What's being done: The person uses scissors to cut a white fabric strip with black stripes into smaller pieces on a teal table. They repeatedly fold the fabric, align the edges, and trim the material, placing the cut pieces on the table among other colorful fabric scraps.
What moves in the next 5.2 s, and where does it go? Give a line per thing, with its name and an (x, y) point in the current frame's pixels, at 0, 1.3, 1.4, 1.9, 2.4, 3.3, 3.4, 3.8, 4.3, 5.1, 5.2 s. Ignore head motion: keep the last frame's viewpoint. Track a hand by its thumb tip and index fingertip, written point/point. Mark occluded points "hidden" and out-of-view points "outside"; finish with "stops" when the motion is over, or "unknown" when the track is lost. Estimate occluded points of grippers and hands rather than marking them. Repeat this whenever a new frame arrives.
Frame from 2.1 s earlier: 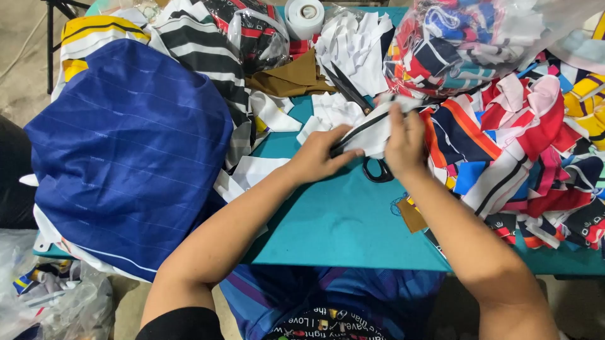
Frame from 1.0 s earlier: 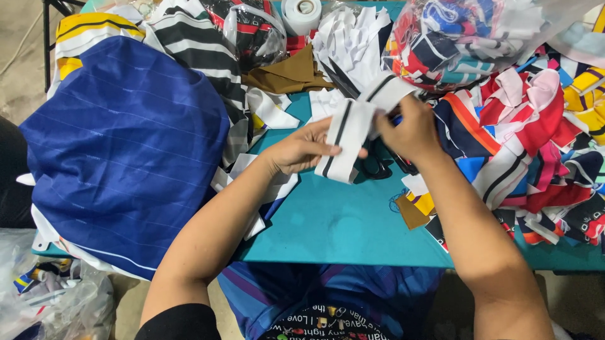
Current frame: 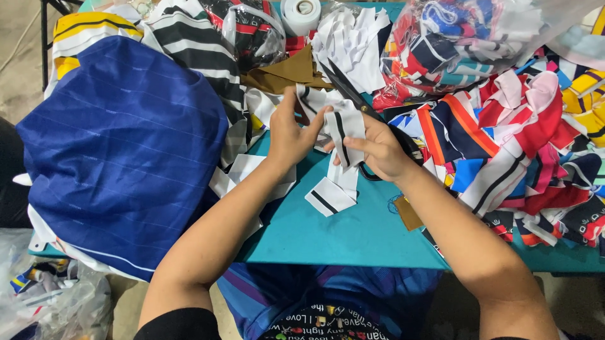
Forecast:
white fabric strip with black stripe: (342, 134) (351, 140) (351, 139) (350, 141) (344, 150) stops
left hand: (325, 109)/(306, 100) (359, 142)/(342, 146) (359, 145)/(349, 131) (345, 134)/(347, 130) (362, 158)/(357, 122) (336, 121)/(332, 103) (334, 120)/(332, 116) (340, 142)/(342, 135) (337, 111)/(332, 110) (341, 125)/(346, 111) (339, 124)/(345, 113)
right hand: (343, 140)/(335, 130) (376, 116)/(382, 73) (377, 115)/(377, 76) (368, 115)/(364, 103) (350, 139)/(339, 109) (399, 149)/(395, 110) (421, 150)/(408, 132) (411, 112)/(424, 148) (361, 137)/(370, 120) (372, 129)/(374, 132) (372, 128)/(374, 131)

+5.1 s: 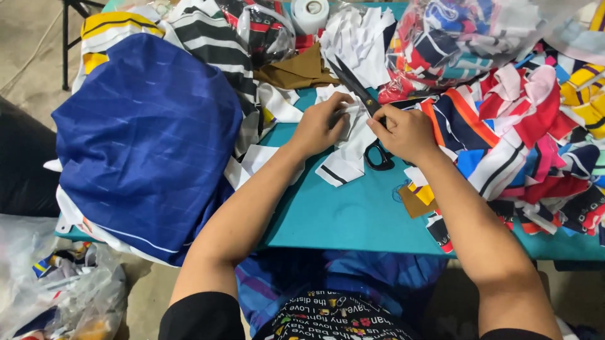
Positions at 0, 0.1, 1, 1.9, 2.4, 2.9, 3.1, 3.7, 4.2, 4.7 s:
white fabric strip with black stripe: (350, 142) (351, 140) (352, 138) (351, 151) (352, 150) (364, 131) (361, 131) (380, 122) (341, 123) (382, 143)
left hand: (346, 116)/(350, 104) (344, 116)/(350, 105) (343, 116)/(349, 101) (360, 131)/(368, 118) (374, 134)/(373, 130) (363, 148)/(358, 138) (358, 124)/(361, 118) (355, 137)/(368, 118) (327, 88)/(340, 79) (370, 136)/(377, 126)
right hand: (375, 120)/(377, 123) (375, 119)/(377, 122) (375, 121)/(375, 124) (359, 140)/(362, 119) (367, 131)/(359, 132) (384, 119)/(376, 103) (395, 117)/(388, 103) (497, 81)/(504, 67) (434, 157)/(428, 114) (402, 135)/(397, 146)

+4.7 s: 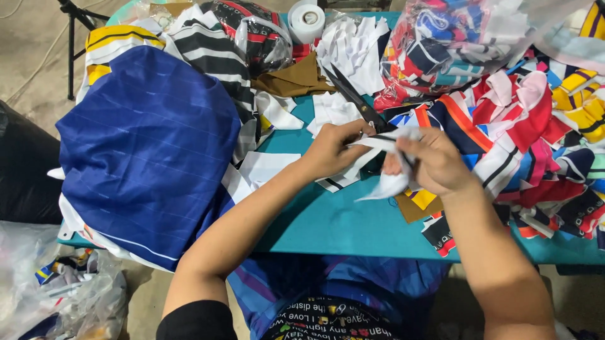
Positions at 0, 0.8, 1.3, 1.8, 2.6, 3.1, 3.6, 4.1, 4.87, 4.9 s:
white fabric strip with black stripe: (378, 149) (377, 134) (377, 132) (377, 129) stops
left hand: (367, 143)/(373, 132) (372, 147)/(355, 159) (369, 146)/(352, 157) (369, 144)/(352, 157) (369, 146)/(352, 157) (369, 144)/(352, 157) (369, 146)/(351, 158) (367, 146)/(351, 158) (368, 142)/(353, 153) (369, 142)/(354, 152)
right hand: (397, 141)/(393, 152) (377, 115)/(382, 128) (379, 116)/(384, 125) (379, 117)/(383, 124) (381, 118)/(384, 125) (378, 121)/(383, 126) (377, 120)/(382, 125) (380, 122)/(386, 127) (383, 116)/(386, 122) (382, 115)/(384, 122)

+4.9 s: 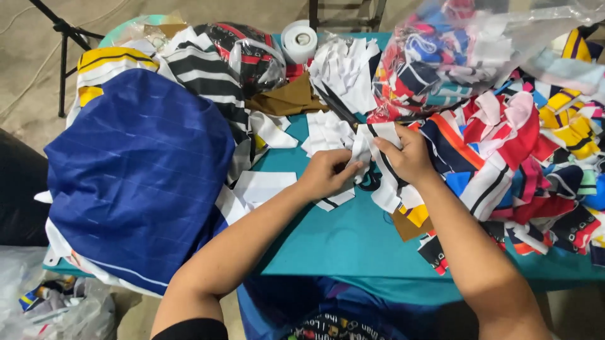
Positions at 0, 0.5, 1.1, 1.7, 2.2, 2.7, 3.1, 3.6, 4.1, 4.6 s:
white fabric strip with black stripe: (368, 147) (383, 135) (350, 164) (363, 160) (339, 148) (340, 157) (342, 178) (344, 179) (347, 181) (364, 194)
left hand: (361, 162)/(347, 173) (365, 158)/(373, 150) (339, 138)/(352, 125) (354, 142)/(351, 138) (323, 131)/(322, 135) (315, 128)/(310, 134) (307, 132)/(303, 131) (308, 132)/(297, 139) (274, 105)/(283, 115) (358, 196)/(361, 181)
right hand: (373, 136)/(376, 142) (398, 129)/(399, 126) (354, 210)/(356, 188) (361, 196)/(358, 198) (353, 176)/(352, 174) (365, 177)/(365, 186) (396, 199)/(397, 181) (409, 137)/(412, 135) (388, 136)/(383, 132) (391, 137)/(386, 133)

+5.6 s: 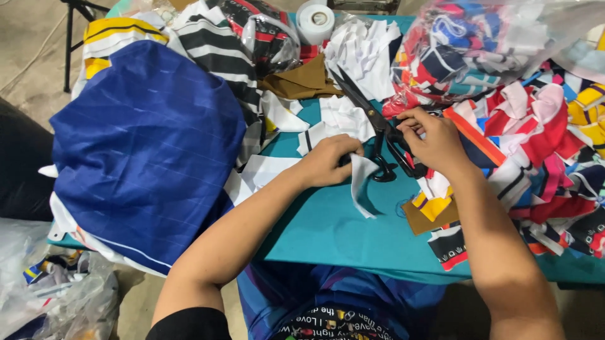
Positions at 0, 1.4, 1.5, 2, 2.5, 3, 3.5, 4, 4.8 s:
white fabric strip with black stripe: (359, 170) (348, 136) (352, 139) (355, 142) (354, 139) (386, 131) (383, 133) (356, 65) (401, 172)
left hand: (358, 163)/(360, 159) (350, 137)/(346, 151) (350, 133)/(349, 148) (352, 135)/(360, 134) (350, 136)/(359, 131) (350, 132)/(352, 122) (348, 141)/(352, 138) (328, 136)/(345, 127) (372, 158)/(382, 116)
right hand: (404, 129)/(398, 120) (357, 164)/(368, 115) (363, 152)/(366, 130) (374, 136)/(370, 131) (361, 148)/(368, 135) (414, 117)/(413, 108) (418, 116)/(412, 96) unknown

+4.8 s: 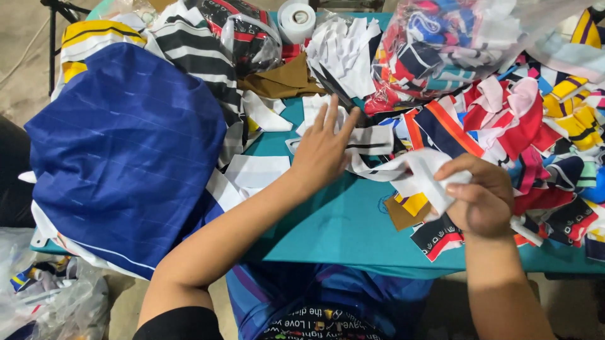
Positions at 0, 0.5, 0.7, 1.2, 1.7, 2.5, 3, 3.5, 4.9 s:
white fabric strip with black stripe: (383, 168) (368, 157) (354, 138) (377, 113) (375, 115) (337, 116) (333, 123) (335, 129) (340, 140)
left hand: (354, 155)/(362, 113) (362, 99)/(374, 106) (330, 68)/(349, 60) (255, 32)/(254, 32) (224, 23)/(213, 20) outside/(276, 6) (283, 53)/(293, 29) (307, 80)/(321, 53) (338, 122)/(340, 105)
right hand: (453, 188)/(443, 181) (402, 208)/(386, 192) (409, 221)/(394, 205) (523, 217)/(524, 200) (564, 219)/(564, 205) (431, 133)/(414, 127) (368, 117)/(353, 103) (365, 132)/(351, 122) (348, 130)/(343, 139)

